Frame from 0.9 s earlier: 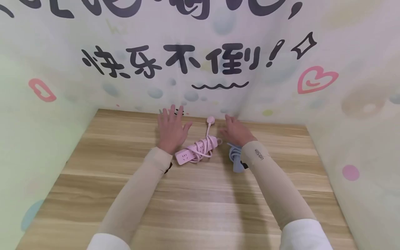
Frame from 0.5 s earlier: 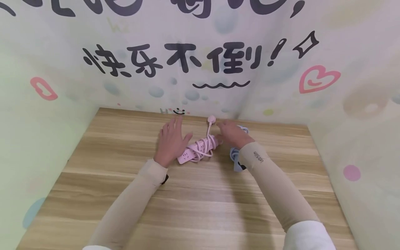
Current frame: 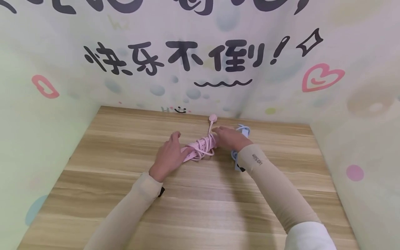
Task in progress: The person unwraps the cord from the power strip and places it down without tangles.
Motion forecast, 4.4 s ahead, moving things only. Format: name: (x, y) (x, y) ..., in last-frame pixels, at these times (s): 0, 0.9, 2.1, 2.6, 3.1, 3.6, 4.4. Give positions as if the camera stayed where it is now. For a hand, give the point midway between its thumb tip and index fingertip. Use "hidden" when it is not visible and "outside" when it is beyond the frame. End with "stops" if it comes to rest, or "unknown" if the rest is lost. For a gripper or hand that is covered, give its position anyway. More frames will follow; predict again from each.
pink power strip with cord: (199, 148) (198, 147) (197, 138) (199, 136) (197, 132) (196, 130) (194, 129)
left hand: (186, 140) (184, 148) (183, 138) (186, 137) (182, 133) (181, 131) (178, 129)

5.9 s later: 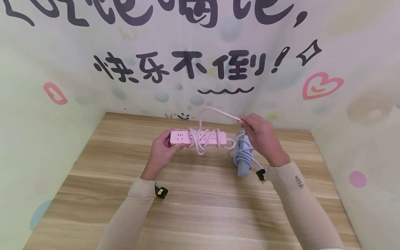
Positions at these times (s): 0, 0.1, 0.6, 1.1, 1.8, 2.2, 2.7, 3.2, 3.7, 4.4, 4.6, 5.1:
pink power strip with cord: (199, 138) (198, 138) (199, 138) (196, 134) (198, 128) (197, 128) (197, 130) (199, 131) (199, 134) (196, 132) stops
left hand: (182, 137) (182, 137) (182, 137) (179, 135) (182, 128) (179, 128) (181, 129) stops
right hand: (238, 122) (239, 121) (239, 125) (241, 140) (246, 165) (251, 166) (260, 155) (258, 116) (264, 83) (275, 109) (276, 121) (273, 137)

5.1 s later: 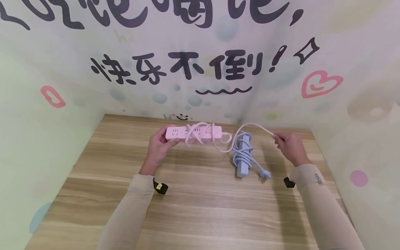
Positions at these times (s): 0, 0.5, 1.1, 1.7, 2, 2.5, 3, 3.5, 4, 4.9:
pink power strip with cord: (194, 133) (194, 135) (194, 135) (190, 134) (189, 134) (186, 133) (186, 133) (187, 133) (188, 135) (192, 138)
left hand: (178, 132) (177, 134) (177, 135) (173, 134) (172, 134) (169, 133) (170, 133) (172, 134) (172, 136) (175, 137)
right hand: (272, 136) (265, 144) (261, 141) (225, 148) (216, 158) (219, 160) (223, 159) (232, 157) (234, 148) (231, 121)

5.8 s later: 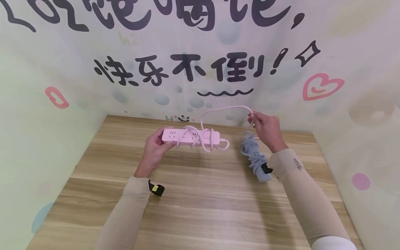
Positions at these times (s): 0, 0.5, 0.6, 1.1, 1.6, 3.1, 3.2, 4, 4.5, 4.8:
right hand: (248, 115) (250, 133) (250, 138) (244, 155) (242, 165) (234, 163) (235, 162) (247, 124) (264, 114) (271, 127)

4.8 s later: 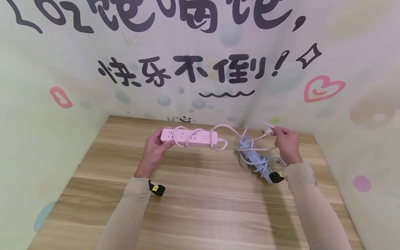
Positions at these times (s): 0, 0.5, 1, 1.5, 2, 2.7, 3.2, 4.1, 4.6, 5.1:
right hand: (272, 128) (274, 142) (267, 132) (229, 139) (219, 156) (221, 164) (232, 135) (249, 114) (244, 137) (233, 157)

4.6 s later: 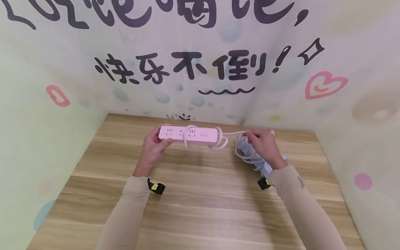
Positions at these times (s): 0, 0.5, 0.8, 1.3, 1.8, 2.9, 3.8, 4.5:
pink power strip with cord: (188, 134) (188, 133) (188, 133) (188, 132) (189, 133) (187, 138) (180, 130) (182, 132)
left hand: (172, 132) (172, 131) (171, 132) (172, 131) (173, 133) (170, 135) (164, 128) (165, 131)
right hand: (244, 135) (233, 156) (230, 164) (232, 166) (238, 147) (261, 110) (243, 153) (239, 140)

